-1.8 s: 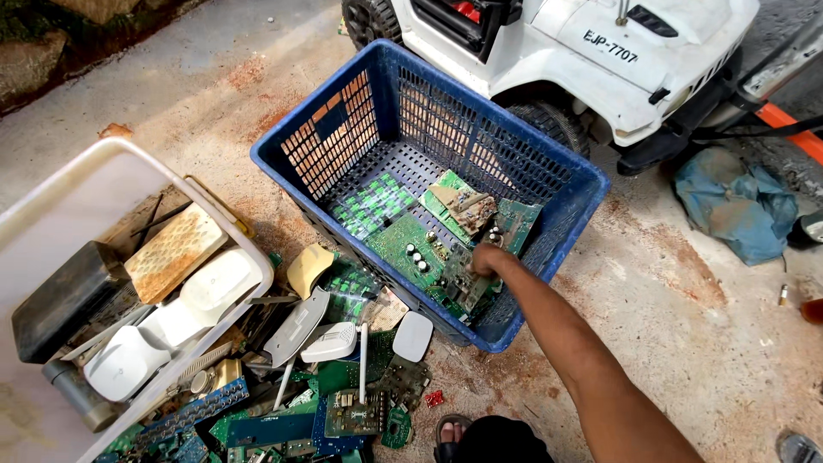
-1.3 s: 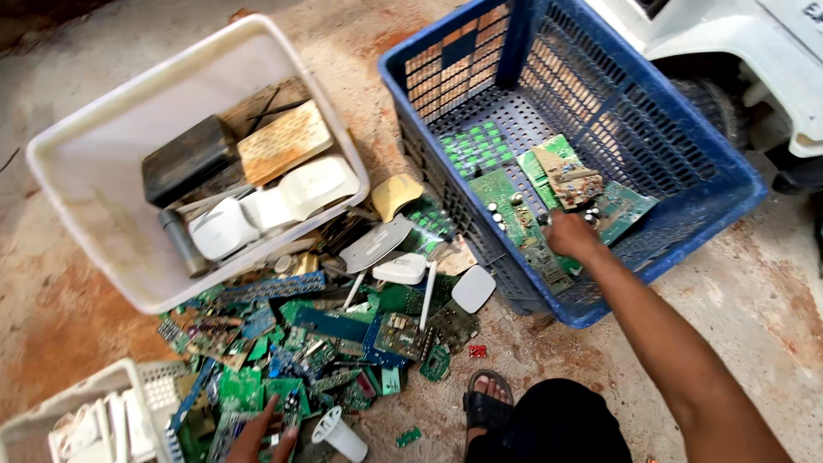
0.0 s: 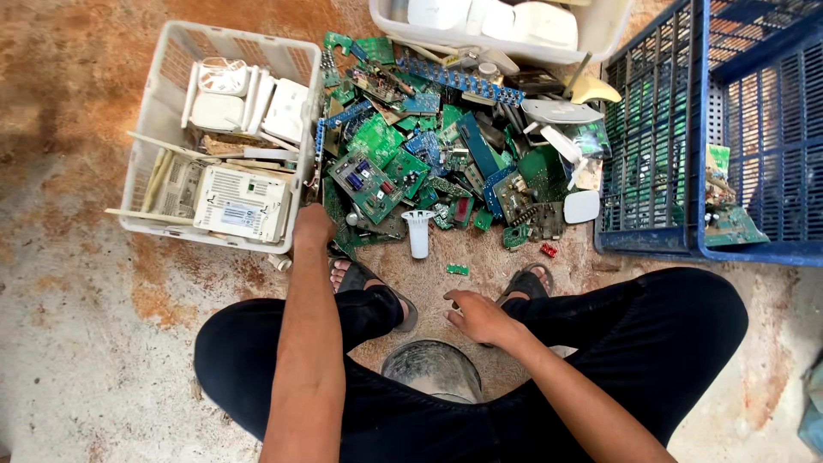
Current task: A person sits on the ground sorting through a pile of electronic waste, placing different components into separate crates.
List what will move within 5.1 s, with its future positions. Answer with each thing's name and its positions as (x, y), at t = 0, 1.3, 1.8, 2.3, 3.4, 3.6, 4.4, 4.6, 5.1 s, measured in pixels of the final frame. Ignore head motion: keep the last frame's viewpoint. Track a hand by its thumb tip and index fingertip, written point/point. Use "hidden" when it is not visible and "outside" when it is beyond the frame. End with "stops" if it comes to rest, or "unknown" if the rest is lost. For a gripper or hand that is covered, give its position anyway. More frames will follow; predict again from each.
large tan and green circuit board: hidden (461, 162) (515, 195) (569, 127) (540, 109) (545, 94) (553, 66) (563, 49) (554, 50)
left hand: (326, 223)/(324, 229) (431, 215)/(429, 200) (529, 279)/(513, 252) (489, 162)/(449, 131) (436, 106)/(420, 87) (436, 85)/(420, 62) (456, 58)/(433, 23) (472, 59)/(434, 6) (464, 42)/outside
right hand: (447, 309)/(446, 292) (517, 202)/(476, 192) (529, 210)/(530, 195) (612, 159)/(613, 139) (576, 159)/(571, 148) (587, 143)/(585, 130) (609, 118)/(606, 109) (622, 102)/(620, 92) (605, 105)/(603, 95)

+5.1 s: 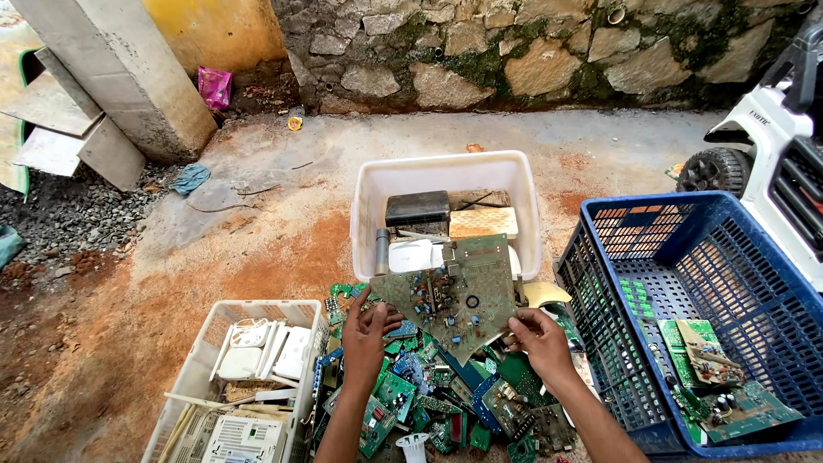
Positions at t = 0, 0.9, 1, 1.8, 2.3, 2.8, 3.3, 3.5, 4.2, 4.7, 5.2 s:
large tan and green circuit board: (457, 297) (465, 329) (465, 330) (472, 325) (474, 317) (472, 317) (443, 327) (446, 321) (474, 315) (466, 312) (484, 339)
left hand: (386, 308)/(366, 284) (390, 324)/(389, 313) (390, 325)/(390, 314) (395, 335)/(398, 338) (397, 330)/(396, 326) (397, 328)/(399, 328) (371, 328)/(376, 320) (377, 329)/(370, 319) (409, 339)/(393, 323) (399, 334)/(384, 318) (438, 373)/(435, 356)
right hand: (512, 324)/(512, 316) (523, 318)/(532, 296) (524, 317)/(532, 296) (530, 317)/(538, 298) (535, 313)/(544, 294) (531, 313)/(536, 296) (508, 329)/(507, 319) (509, 327)/(504, 324) (529, 325)/(529, 309) (525, 321)/(526, 304) (539, 310)/(521, 310)

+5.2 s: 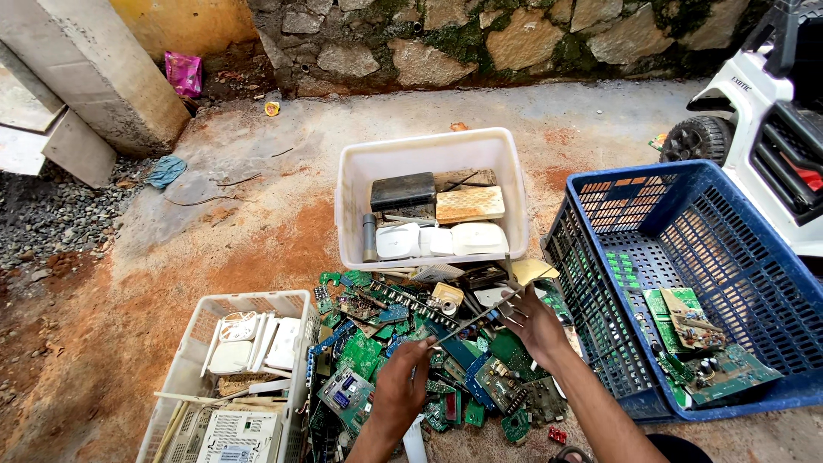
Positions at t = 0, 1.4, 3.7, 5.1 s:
large tan and green circuit board: (473, 320) (414, 324) (639, 276) (639, 280)
white router with two antennas: (523, 326) (523, 326) (523, 326) (499, 320)
left hand: (428, 357)/(425, 341) (367, 313)/(373, 300) (398, 352)/(391, 352) (389, 368)/(384, 348)
right hand: (527, 288)/(509, 289) (464, 351)/(452, 344) (643, 267)/(647, 263) (516, 333)/(513, 321)

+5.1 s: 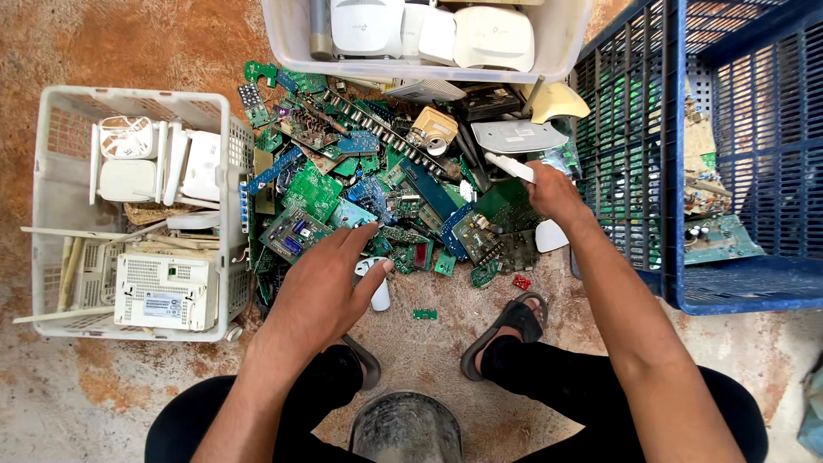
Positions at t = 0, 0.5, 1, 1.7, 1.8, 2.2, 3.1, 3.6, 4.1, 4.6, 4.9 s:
white router with two antennas: (512, 167) (482, 250) (470, 262) (458, 199) (458, 197) (474, 213) (469, 201) (471, 216) (471, 218) (488, 228) (497, 234)
left hand: (388, 264)/(377, 225) (441, 284)/(420, 221) (430, 253)/(417, 233) (405, 208)/(401, 207) (401, 204)/(405, 200) (407, 209)/(414, 225) (397, 206)/(412, 186) (395, 218)/(415, 196) (388, 219)/(404, 194) (408, 231)/(418, 202) (431, 246)/(437, 201)
right hand: (529, 186)/(527, 170) (512, 248)/(495, 212) (530, 263)/(529, 230) (524, 218)/(519, 205) (523, 216)/(516, 207) (521, 226)/(513, 223) (521, 218)/(519, 212) (526, 233)/(529, 228) (522, 238)/(527, 227) (535, 235)/(591, 195) (538, 206)/(547, 174)

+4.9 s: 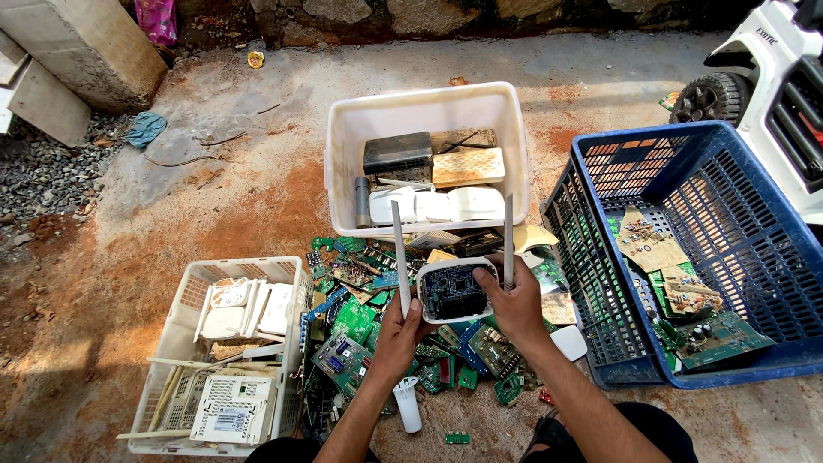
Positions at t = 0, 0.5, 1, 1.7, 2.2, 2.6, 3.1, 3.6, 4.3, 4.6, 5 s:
white router with two antennas: (457, 291) (450, 303) (456, 288) (452, 294) (448, 291) (435, 286) (433, 295) (437, 291) (454, 296) (455, 284) (431, 307)
left hand: (418, 301)/(424, 282) (427, 298)/(423, 310) (424, 308)/(404, 274) (434, 313)/(444, 295) (453, 315)/(450, 298) (407, 287)/(401, 278) (398, 283)/(392, 278) (404, 288)/(396, 278) (434, 323)/(434, 307) (429, 317)/(415, 287) (425, 319)/(405, 277)
right hand: (477, 271)/(487, 258) (469, 281)/(479, 272) (476, 278)/(479, 260) (491, 268)/(477, 257) (467, 290)/(460, 272) (447, 315)/(449, 298) (441, 320)/(438, 313) (450, 311)/(446, 303) (486, 287)/(473, 280) (486, 292)/(487, 270) (440, 332)/(432, 302)

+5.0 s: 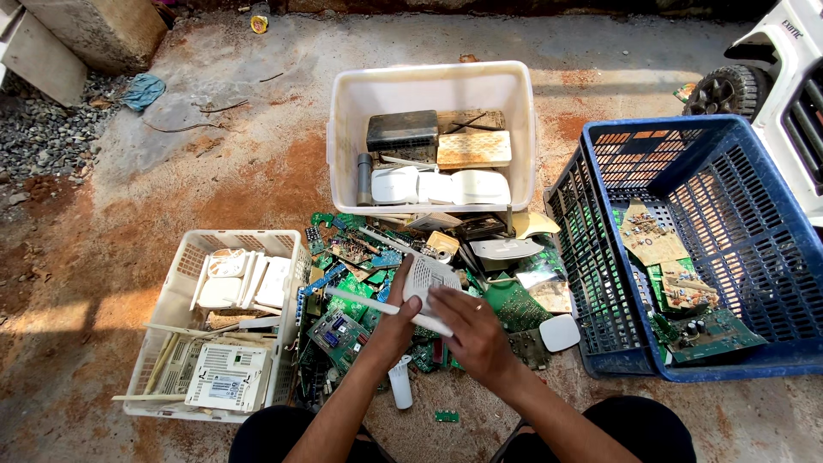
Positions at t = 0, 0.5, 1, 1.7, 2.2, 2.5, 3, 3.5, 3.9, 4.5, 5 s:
white router with two antennas: (431, 288) (434, 293) (456, 300) (239, 310) (228, 316) (222, 319) (212, 324) stops
dark green circuit board: (517, 306) (517, 306) (517, 306) (517, 306) (517, 306) (517, 306) (517, 306) (517, 306) (517, 306) (513, 312) (537, 311)
left hand: (429, 299)/(409, 257) (392, 303)/(414, 260) (360, 290)/(362, 286) (317, 323)/(322, 299) unknown
right hand: (442, 313)/(436, 283) (438, 345)/(421, 321) (456, 315)/(453, 295) (241, 313)/(251, 299) (214, 322)/(224, 318) (223, 327)/(236, 316) (332, 353)/(328, 350) (478, 423)/(486, 423) (517, 339)/(523, 336) (526, 310)/(532, 312) (535, 289)/(541, 293)

